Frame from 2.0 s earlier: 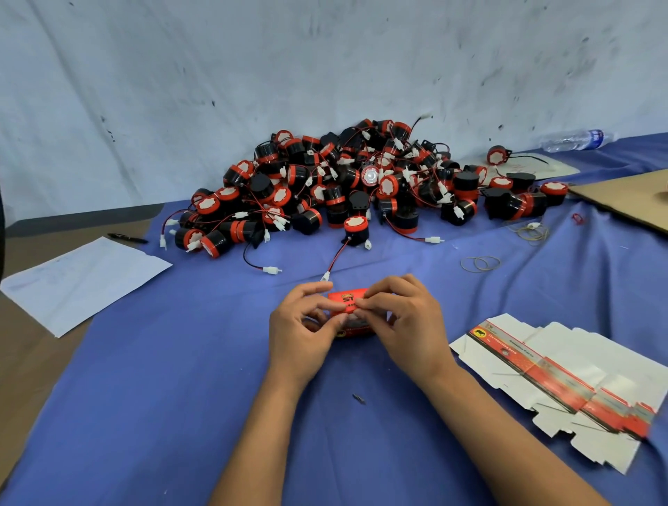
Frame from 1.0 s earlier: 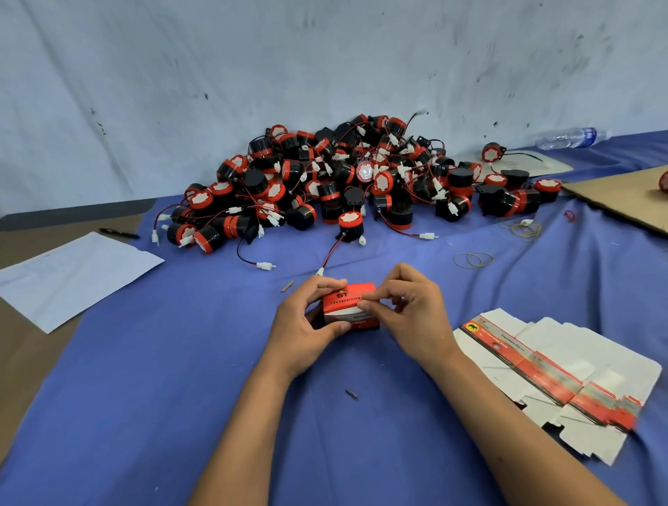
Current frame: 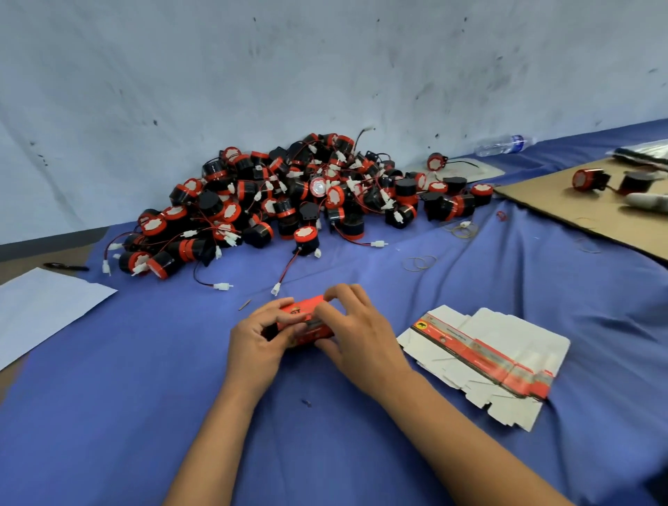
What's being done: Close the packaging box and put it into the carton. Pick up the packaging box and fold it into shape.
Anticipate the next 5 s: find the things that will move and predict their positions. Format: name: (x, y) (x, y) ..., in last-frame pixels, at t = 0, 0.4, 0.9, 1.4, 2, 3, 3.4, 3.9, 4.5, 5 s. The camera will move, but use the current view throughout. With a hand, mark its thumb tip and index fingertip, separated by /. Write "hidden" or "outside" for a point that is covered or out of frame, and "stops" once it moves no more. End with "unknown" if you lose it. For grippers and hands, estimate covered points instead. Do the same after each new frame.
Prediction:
red and white packaging box: (306, 320) (573, 235) outside hidden hidden hidden hidden hidden hidden hidden
red and white packaging box: (472, 353) (472, 353) (472, 353) (469, 356) (310, 287) (269, 321) (271, 307) (262, 314) (261, 313) (257, 310)
left hand: (302, 328)/(305, 316) (557, 222)/(544, 230) outside (452, 341)/(408, 322) (303, 277)/(311, 263) (265, 319)/(277, 304) (288, 311)/(296, 295) (272, 306)/(279, 284) (275, 309)/(253, 269) (271, 319)/(242, 266)
right hand: (322, 332)/(321, 315) (551, 270)/(580, 214) outside (452, 385)/(456, 332) (304, 294)/(338, 265) (272, 313)/(270, 321) (263, 333)/(264, 318) (261, 322)/(251, 326) (265, 315)/(244, 301) (271, 328)/(267, 312)

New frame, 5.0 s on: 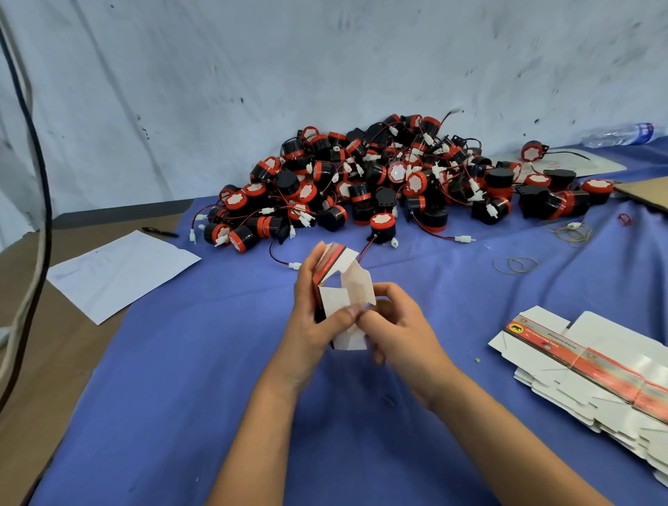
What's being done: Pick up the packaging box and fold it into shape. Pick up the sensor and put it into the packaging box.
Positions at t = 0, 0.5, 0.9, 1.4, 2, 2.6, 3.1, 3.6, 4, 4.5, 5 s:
red and white packaging box: (344, 295) (343, 296) (330, 297) (346, 306) (356, 307) (364, 302) (353, 305) (338, 299) (340, 295) (323, 299) (332, 302)
black and red wired sensor: (383, 226) (383, 226) (383, 226) (383, 226) (383, 226) (383, 226) (383, 226) (383, 226) (379, 226) (379, 308) (388, 302)
left hand: (361, 307)/(330, 247) (337, 292)/(323, 247) (344, 286)/(325, 259) (328, 275)/(341, 271) (332, 275)/(359, 261) (345, 280)/(340, 254) (330, 278)/(341, 260) (312, 294)/(311, 276) (319, 301)/(324, 283) (297, 317)/(301, 294) (310, 314)/(319, 293)
right hand: (358, 317)/(352, 299) (362, 320)/(346, 296) (346, 313)/(340, 302) (342, 309)/(360, 304) (347, 312)/(352, 308) (361, 301)/(358, 283) (357, 312)/(356, 285) (387, 280)/(373, 277) (399, 236)/(359, 220) (381, 263)/(415, 266) (377, 304)/(403, 293)

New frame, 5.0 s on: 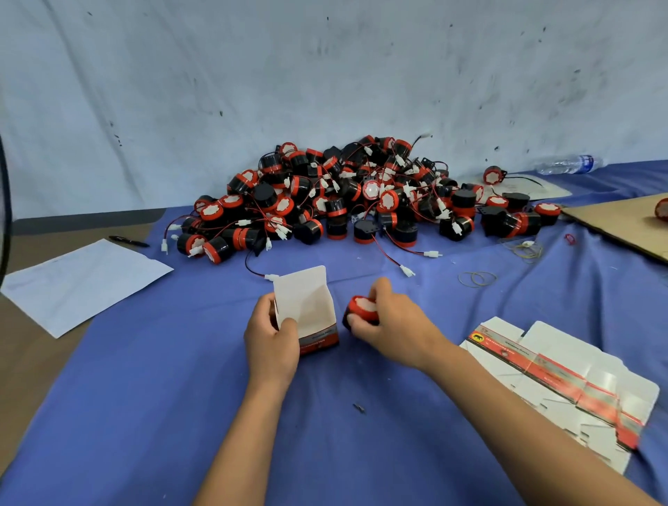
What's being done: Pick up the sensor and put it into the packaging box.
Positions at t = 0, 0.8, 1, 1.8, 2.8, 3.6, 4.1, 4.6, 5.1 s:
red and white packaging box: (307, 313) (315, 319) (317, 316) (325, 315) (340, 319) (343, 307) (345, 320) (346, 318) (348, 311)
black and red wired sensor: (361, 313) (318, 316) hidden hidden hidden hidden hidden hidden hidden
left hand: (286, 326)/(294, 304) (297, 298)/(308, 314) (312, 313)/(314, 310) (329, 310)/(313, 319) (344, 314)/(327, 331) (327, 318)/(321, 328) (346, 321)/(344, 324) (338, 324)/(346, 328) (348, 319)/(353, 315)
right hand: (351, 315)/(376, 305) (330, 320)/(327, 303) (335, 324)/(329, 325) (333, 305)/(328, 306) (346, 303)/(342, 310) (290, 287)/(327, 323) (340, 273)/(348, 300) (337, 282)/(338, 300) (340, 308)/(335, 318)

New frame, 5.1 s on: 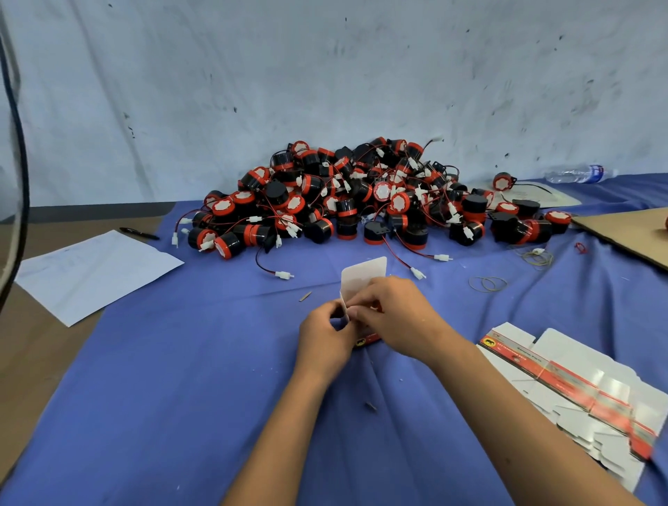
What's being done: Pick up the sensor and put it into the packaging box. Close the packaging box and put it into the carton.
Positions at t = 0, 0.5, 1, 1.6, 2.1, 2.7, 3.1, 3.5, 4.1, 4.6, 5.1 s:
red and white packaging box: (361, 311) (363, 309) (364, 312) (362, 325) (351, 326) (352, 325) (349, 327) (351, 326) (349, 321) (354, 321) (521, 279)
left hand: (361, 319)/(366, 315) (365, 336)/(368, 317) (367, 340)/(370, 316) (348, 314)/(353, 306) (339, 332)/(341, 311) (350, 346)/(343, 303) (351, 349)/(344, 296) (346, 333)/(344, 315) (342, 332)/(342, 330) (345, 340)/(347, 322) (509, 270)/(494, 258)
right hand: (354, 307)/(349, 317) (364, 315)/(355, 327) (355, 326)/(359, 343) (370, 310)/(365, 297) (352, 339)/(351, 317) (352, 333)/(347, 309) (354, 315)/(348, 299) (360, 325)/(361, 324) (362, 335)/(360, 328) (373, 355)/(358, 340) (523, 310)/(522, 272)

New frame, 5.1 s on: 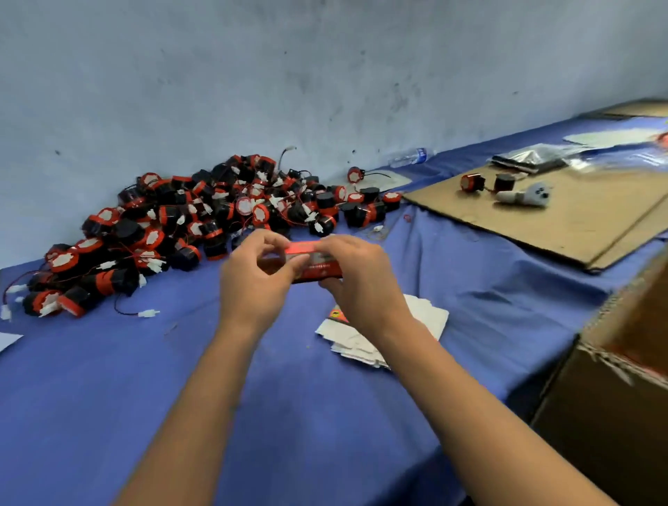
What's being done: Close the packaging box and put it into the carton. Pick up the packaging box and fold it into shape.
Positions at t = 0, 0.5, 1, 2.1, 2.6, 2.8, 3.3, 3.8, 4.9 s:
red and white packaging box: (312, 262) outside hidden hidden hidden hidden hidden hidden hidden
red and white packaging box: (384, 329) (384, 329) (389, 330) (207, 320) (198, 328) (185, 325) (168, 340) (174, 327) (170, 333)
left hand: (306, 257)/(291, 251) outside (372, 321)/(338, 307) (195, 363)/(211, 321) (192, 346)/(201, 316) (178, 336)/(197, 314) (157, 328)/(172, 313) (164, 327)/(188, 297) (131, 309)/(174, 301)
right hand: (326, 284)/(319, 255) outside (396, 329)/(404, 297) (190, 346)/(235, 315) (201, 312)/(223, 336) (190, 321)/(186, 328) (149, 385)/(157, 361) (164, 371)/(163, 356) (171, 342)/(178, 343)

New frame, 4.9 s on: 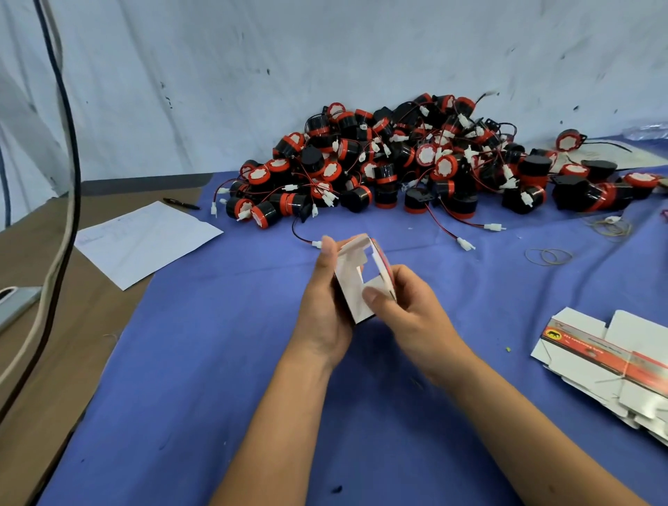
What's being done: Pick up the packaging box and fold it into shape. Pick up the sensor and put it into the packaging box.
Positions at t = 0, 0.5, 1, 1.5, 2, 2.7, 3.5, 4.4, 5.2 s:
red and white packaging box: (363, 278) (358, 277) (345, 278) (363, 281) (388, 274) (381, 271) (366, 269) (361, 276) (372, 273)
black and red wired sensor: (416, 199) (416, 199) (416, 199) (416, 199) (416, 199) (416, 199) (417, 200) (467, 238) (315, 251)
left hand: (337, 239)/(368, 243) (352, 261)/(364, 250) (339, 246)/(341, 243) (360, 250)/(347, 244) (361, 252)/(376, 243) (351, 258)/(367, 239) (345, 258)/(352, 277) (381, 310)/(351, 263) (379, 305)/(360, 258)
right hand: (366, 289)/(368, 291) (367, 290)/(357, 291) (363, 279)/(336, 286) (362, 287)/(352, 268) (383, 268)/(370, 262) (385, 272)/(379, 255) (425, 223)/(415, 221) (493, 256)/(517, 256) (310, 260)/(317, 213)

